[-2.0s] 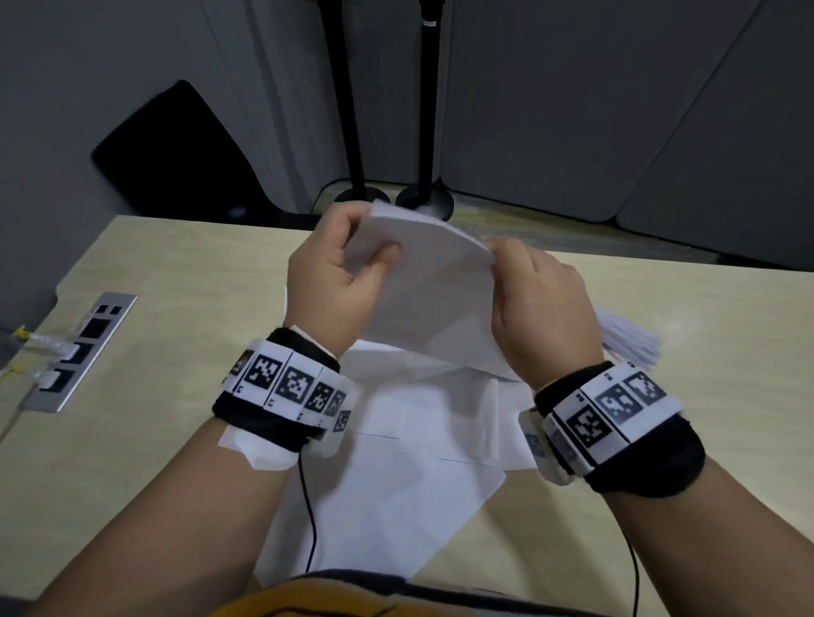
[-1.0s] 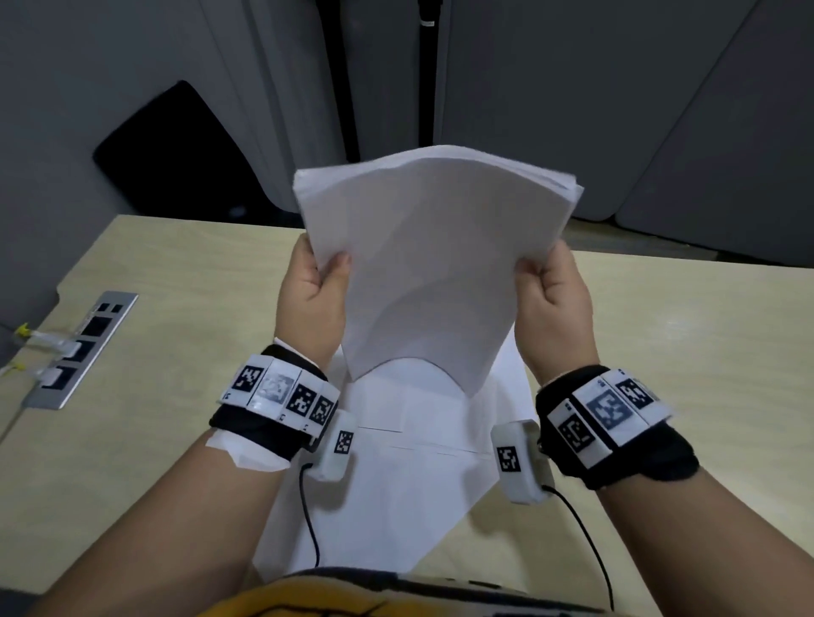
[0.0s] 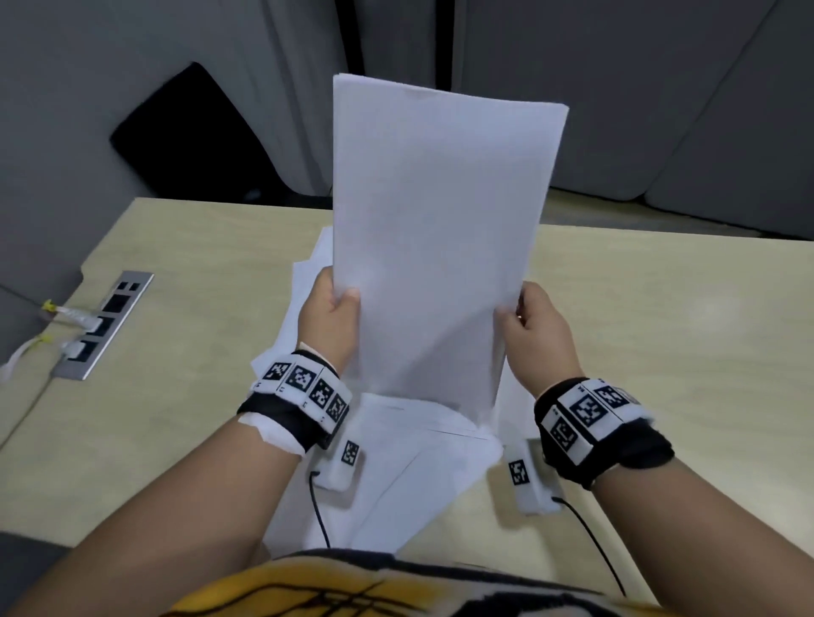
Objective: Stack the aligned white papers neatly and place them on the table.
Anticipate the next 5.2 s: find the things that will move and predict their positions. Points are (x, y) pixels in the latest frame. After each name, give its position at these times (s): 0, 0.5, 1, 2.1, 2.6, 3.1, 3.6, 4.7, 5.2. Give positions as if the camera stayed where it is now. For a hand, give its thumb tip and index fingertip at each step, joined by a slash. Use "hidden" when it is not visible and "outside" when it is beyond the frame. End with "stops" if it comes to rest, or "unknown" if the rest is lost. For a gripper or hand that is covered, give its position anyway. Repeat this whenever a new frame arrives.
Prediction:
stack of white papers: (435, 254) (330, 333) (346, 334) (328, 354) (325, 360) (326, 362) (300, 362) (331, 378) (335, 378)
left hand: (351, 293)/(357, 268) (261, 339)/(266, 336) (283, 322)/(289, 316) (263, 363)/(260, 343) (255, 372)/(252, 349) (256, 383)/(246, 364) (265, 396)/(271, 396) (277, 378)/(248, 366) (263, 351)/(240, 361)
right hand: (508, 305)/(499, 297) (460, 360)/(506, 355) (431, 340)/(463, 342) unknown

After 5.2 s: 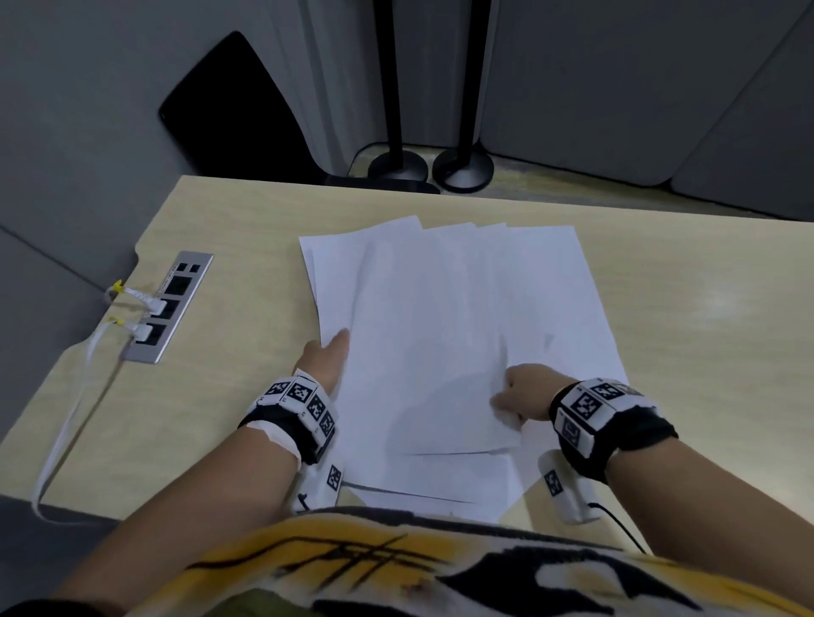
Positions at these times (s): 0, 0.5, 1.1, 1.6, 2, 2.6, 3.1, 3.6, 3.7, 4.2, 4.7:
stack of white papers: (413, 363) (395, 349) (422, 354) (428, 354) (424, 355) (402, 357) (411, 360) (404, 359) (405, 373) (429, 364) (407, 336)
left hand: (345, 336)/(315, 346) (331, 355)/(323, 333) (354, 357)/(349, 334) (354, 359)/(347, 334) (350, 363)/(341, 340) (334, 367)/(325, 342) (334, 367)/(324, 344) (337, 371)/(319, 349) (339, 372)/(324, 354) (356, 333)/(330, 349) (355, 365)/(348, 339)
right hand: (504, 406)/(516, 415) (556, 366)/(609, 360) (545, 323)/(557, 334) (568, 334)/(574, 343) (567, 351)/(576, 354) (583, 376)/(597, 385) (647, 312)/(642, 326) (651, 168)/(654, 166) (596, 224)/(592, 212) (512, 385)/(531, 365) (551, 372)/(608, 373)

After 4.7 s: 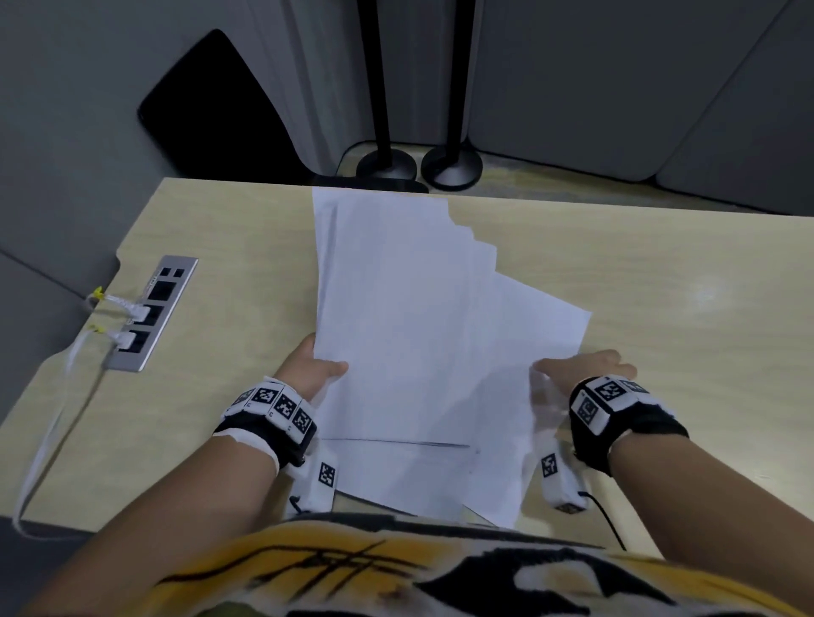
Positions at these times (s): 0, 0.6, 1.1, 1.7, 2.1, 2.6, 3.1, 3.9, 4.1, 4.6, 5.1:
stack of white papers: (397, 337) (387, 336) (382, 336) (366, 345) (366, 346) (355, 339) (357, 340) (362, 340) (364, 340) (356, 337) (366, 336)
left hand: (345, 368)/(337, 341) (341, 364)/(322, 336) (333, 363)/(312, 342) (303, 365)/(293, 337) (306, 367)/(296, 340) (304, 362)/(288, 339) (305, 363)/(288, 341) (309, 363)/(294, 340) (309, 363)/(295, 340) (305, 363)/(289, 341) (311, 365)/(298, 345)
right hand: (541, 370)/(597, 370) (501, 379)/(510, 380) (596, 322)/(587, 324) (562, 345)/(567, 359) (571, 318)/(564, 332) (532, 354)/(575, 344) (480, 370)/(529, 338) (478, 374)/(495, 356) (466, 376)/(477, 377) (543, 351)/(550, 347) (483, 386)/(509, 387)

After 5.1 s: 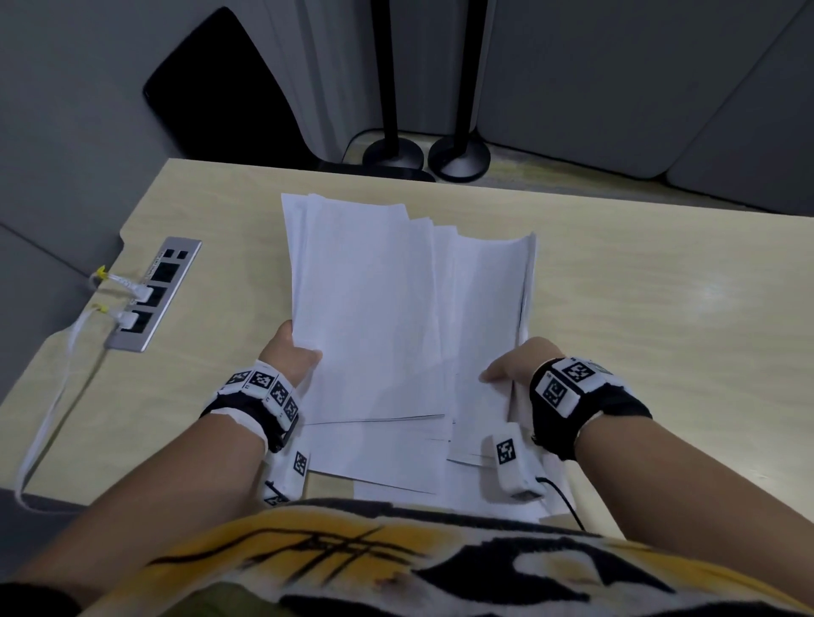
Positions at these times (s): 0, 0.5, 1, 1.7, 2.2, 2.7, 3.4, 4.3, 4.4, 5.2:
stack of white papers: (369, 324) (373, 327) (375, 330) (401, 331) (396, 332) (396, 348) (413, 334) (480, 125) (484, 110) (483, 100)
left hand: (314, 352)/(300, 331) (317, 351)/(303, 329) (317, 352)/(309, 328) (338, 348)/(319, 341) (335, 349)/(315, 339) (340, 353)/(327, 344) (356, 337)/(349, 314) (382, 243)/(372, 196) (379, 232)/(361, 176) (359, 128)/(325, 68)
right hand: (485, 378)/(511, 380) (580, 296)/(579, 306) (627, 202)/(610, 200) (541, 367)/(611, 350) (629, 241)/(620, 256) (531, 246)/(528, 268) (466, 340)/(491, 335) (559, 193)/(564, 182) (562, 193)/(567, 182) (580, 136)/(593, 112)

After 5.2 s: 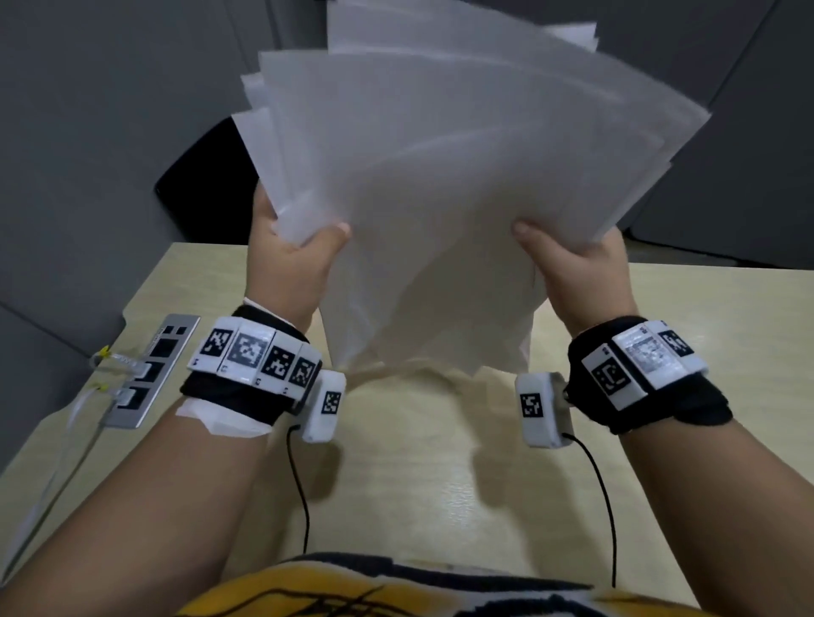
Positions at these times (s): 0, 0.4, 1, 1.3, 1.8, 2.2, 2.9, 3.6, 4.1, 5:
stack of white papers: (439, 204) (433, 275) (434, 280) (419, 271) (391, 402) (389, 407) (389, 410) (403, 433) (404, 429) (406, 412)
left hand: (340, 227)/(311, 186) (369, 271)/(345, 239) (368, 253)/(360, 237) (334, 246)/(328, 234) (309, 343)/(308, 336) (329, 389)/(298, 386) (319, 399)/(300, 379) (343, 413)/(332, 392) (342, 413)/(332, 399) (352, 404)/(347, 372)
right hand: (519, 227)/(525, 210) (495, 277)/(506, 251) (507, 247)/(502, 247) (498, 245)/(509, 230) (495, 427)/(519, 393) (515, 446)/(511, 447) (530, 409)/(521, 399) (528, 361)/(531, 376) (581, 218)/(574, 219) (457, 398)/(494, 374)

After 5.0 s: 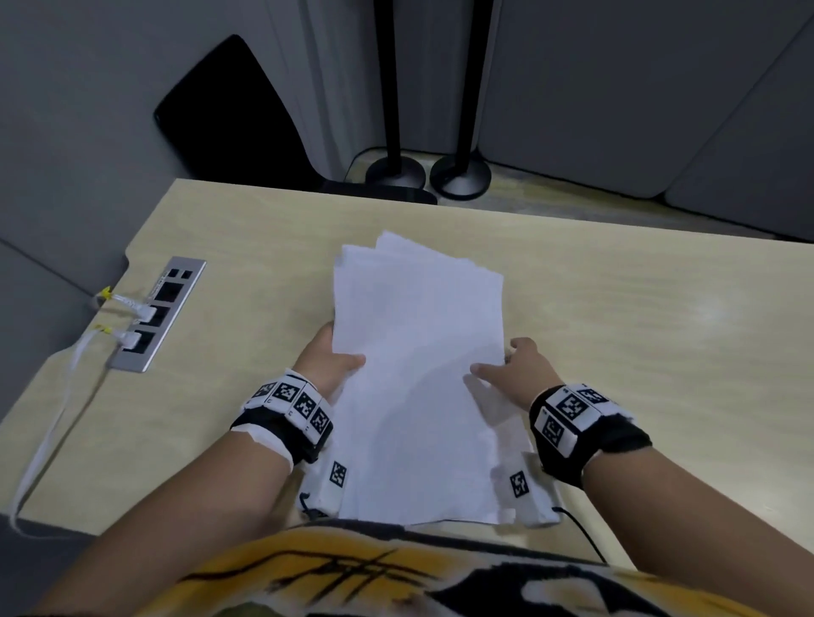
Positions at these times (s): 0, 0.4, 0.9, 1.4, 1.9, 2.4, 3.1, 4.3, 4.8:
stack of white papers: (420, 375) (449, 245) (459, 232) (456, 245) (443, 259) (474, 266) (434, 266) (449, 281) (451, 266)
left hand: (364, 364)/(360, 330) (367, 265)/(351, 221) (365, 214)/(341, 171) (369, 195)/(344, 154) (377, 233)/(367, 210) (404, 229)/(381, 110) (308, 229)/(305, 214) (344, 266)/(332, 238) (352, 276)/(326, 252)
right hand: (475, 365)/(515, 342) (520, 262)/(530, 239) (525, 228)/(531, 208) (526, 230)/(561, 184) (519, 254)/(526, 227) (531, 229)/(494, 175) (557, 274)/(594, 238) (561, 262)/(576, 248) (550, 281)/(565, 254)

